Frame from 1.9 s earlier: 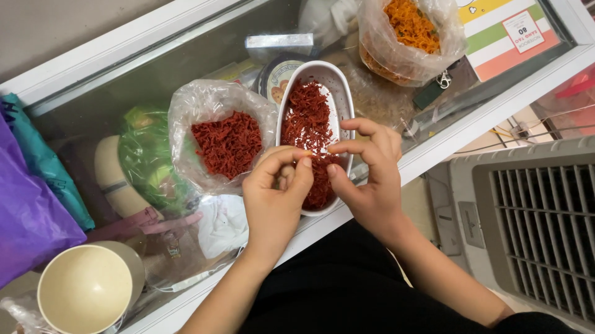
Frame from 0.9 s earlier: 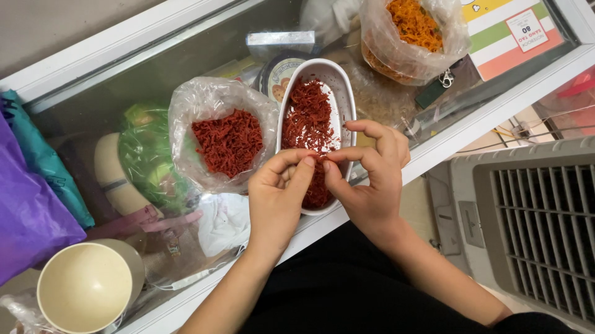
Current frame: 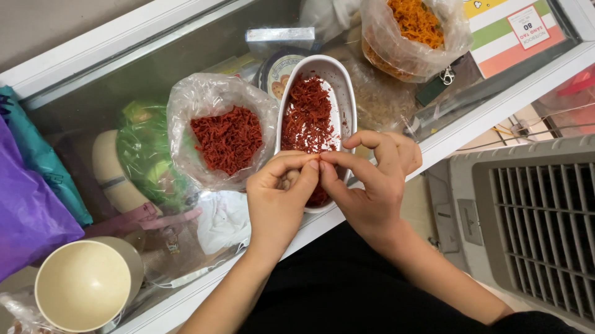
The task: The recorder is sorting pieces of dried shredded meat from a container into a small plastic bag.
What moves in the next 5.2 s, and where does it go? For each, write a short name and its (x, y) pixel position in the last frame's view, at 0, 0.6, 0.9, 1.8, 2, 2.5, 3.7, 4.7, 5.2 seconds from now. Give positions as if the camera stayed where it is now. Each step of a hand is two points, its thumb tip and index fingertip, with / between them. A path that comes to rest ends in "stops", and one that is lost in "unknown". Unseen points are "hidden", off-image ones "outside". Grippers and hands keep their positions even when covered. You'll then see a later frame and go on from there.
red dried meat shred: (319, 159) (321, 157) (325, 155) (330, 152) (323, 152) (319, 156) (311, 160) (320, 155) (319, 158)
right hand: (323, 166)/(328, 155) (328, 163)/(329, 154) (339, 156)/(339, 149) (342, 151)/(341, 147) (336, 157)/(337, 150) (328, 166)/(330, 159) (324, 168)/(325, 156) (332, 161)/(341, 155) (324, 165)/(327, 155)

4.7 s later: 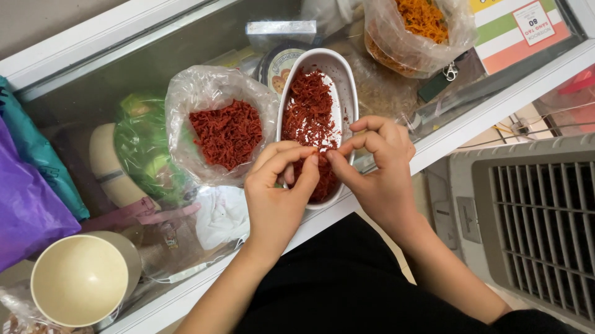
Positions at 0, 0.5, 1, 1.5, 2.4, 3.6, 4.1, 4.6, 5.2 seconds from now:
red dried meat shred: hidden hidden hidden hidden hidden (205, 137) (251, 133) (322, 152) (322, 153)
left hand: (313, 160)/(312, 150) (317, 163)/(317, 150) (316, 163)/(318, 153) (312, 159)/(313, 152) (320, 163)/(322, 153) (207, 147)/(200, 135) (248, 148)/(238, 141) (314, 162)/(307, 152) (313, 159)/(307, 150)
right hand: (334, 158)/(343, 152) (325, 162)/(329, 152) (331, 161)/(332, 154) (338, 154)/(339, 150) (339, 150)/(339, 141) (319, 153)/(319, 136) (319, 157)/(320, 144) (331, 157)/(333, 150) (333, 164)/(336, 155)

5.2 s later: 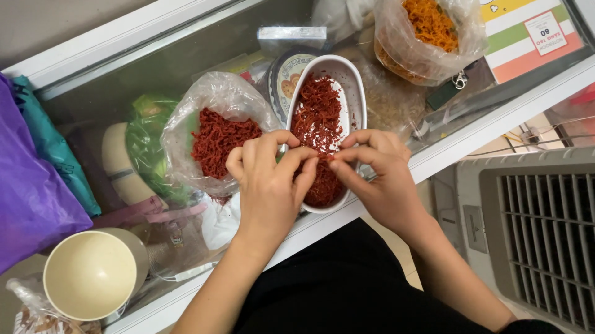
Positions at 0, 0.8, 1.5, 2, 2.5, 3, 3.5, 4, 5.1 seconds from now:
red dried meat shred: (324, 158) (328, 163) (328, 162) (324, 163) (339, 162) (332, 160) (331, 164) (333, 166) (336, 156)
left hand: (315, 164)/(310, 154) (325, 175)/(318, 165) (325, 174)/(320, 163) (325, 174)/(317, 166) (330, 175)/(320, 166) (331, 172)/(325, 161) (325, 173)/(322, 161) (329, 177)/(325, 166) (316, 172)/(320, 158)
right hand: (336, 169)/(339, 160) (335, 168)/(335, 159) (334, 170)/(334, 158) (330, 170)/(332, 160) (358, 151)/(357, 145) (338, 166)/(338, 158) (336, 167)/(338, 162) (337, 169)/(337, 165) (348, 159)/(345, 160)

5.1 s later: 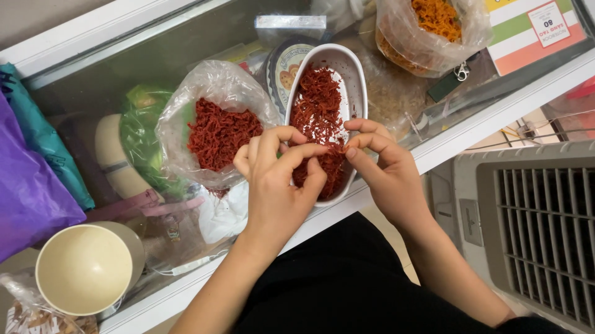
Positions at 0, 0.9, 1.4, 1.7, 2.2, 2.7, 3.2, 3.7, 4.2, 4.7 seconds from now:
clear plastic bag of red shredded meat: (218, 125) (218, 125) (218, 125) (218, 125) (218, 125) (218, 125) (218, 125) (218, 125) (218, 125) (208, 141)
red dried meat shred: (338, 150) (329, 164) (328, 149) hidden hidden hidden hidden hidden hidden hidden
left hand: (318, 167)/(322, 153) (324, 175)/(319, 165) (304, 175)/(312, 155) (204, 144)/(201, 135) (220, 165)/(212, 158) (237, 167)/(230, 153) (234, 162)/(231, 146) (230, 150)/(214, 148) (188, 174)/(169, 153) (214, 192)/(172, 139)
right hand: (350, 153)/(347, 154) (362, 148)/(360, 153) (344, 153)/(342, 146) (337, 154)/(335, 145) (337, 154)/(334, 142) (337, 154)/(333, 141) (336, 155)/(333, 141) (333, 159)/(330, 147) (295, 172)/(290, 159) (244, 126)/(219, 106)

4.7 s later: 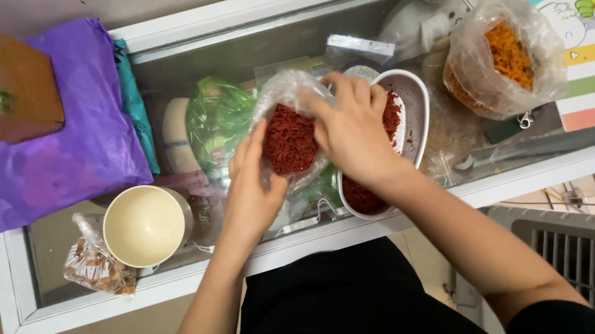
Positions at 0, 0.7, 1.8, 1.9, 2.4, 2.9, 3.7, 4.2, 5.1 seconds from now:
clear plastic bag of red shredded meat: (289, 130) (294, 132) (308, 120) stops
red dried meat shred: hidden hidden (316, 132) (316, 134) (332, 145) (403, 165) (397, 167) (398, 163) (393, 167)
left hand: (280, 177)/(260, 121) (269, 192)/(267, 131) (310, 147)/(302, 131) (311, 145)/(305, 136) (329, 153)/(322, 146) (386, 170)/(384, 161) stops
right hand: (322, 123)/(305, 100) (323, 82)/(314, 86) (325, 137)/(329, 129) (325, 138)/(327, 129) (336, 154)/(341, 139) (419, 174)/(425, 166) (402, 174)/(407, 169) (411, 170)/(414, 157) (394, 177)/(406, 170)

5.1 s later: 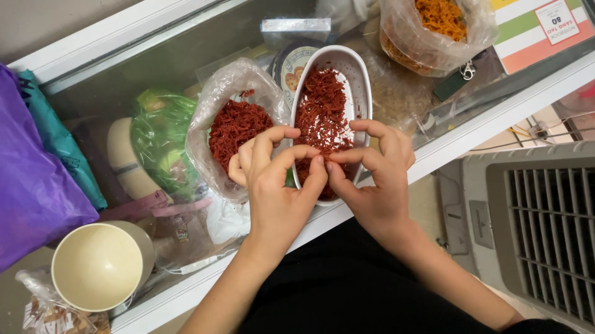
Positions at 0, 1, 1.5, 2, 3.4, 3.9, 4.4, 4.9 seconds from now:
red dried meat shred: hidden hidden hidden hidden hidden (238, 145) (241, 142) (259, 146)
left hand: (320, 163)/(315, 155) (328, 170)/(323, 162) (322, 169)/(316, 162) (322, 170)/(321, 159) (239, 139)/(233, 133) (240, 153)/(231, 147) (235, 158)/(232, 148) (258, 157)/(251, 150)
right hand: (329, 167)/(338, 157) (336, 169)/(340, 160) (345, 159)/(347, 156) (344, 153)/(347, 149) (341, 158)/(339, 147) (292, 165)/(290, 152) (256, 147)/(256, 138) (270, 153)/(272, 145)

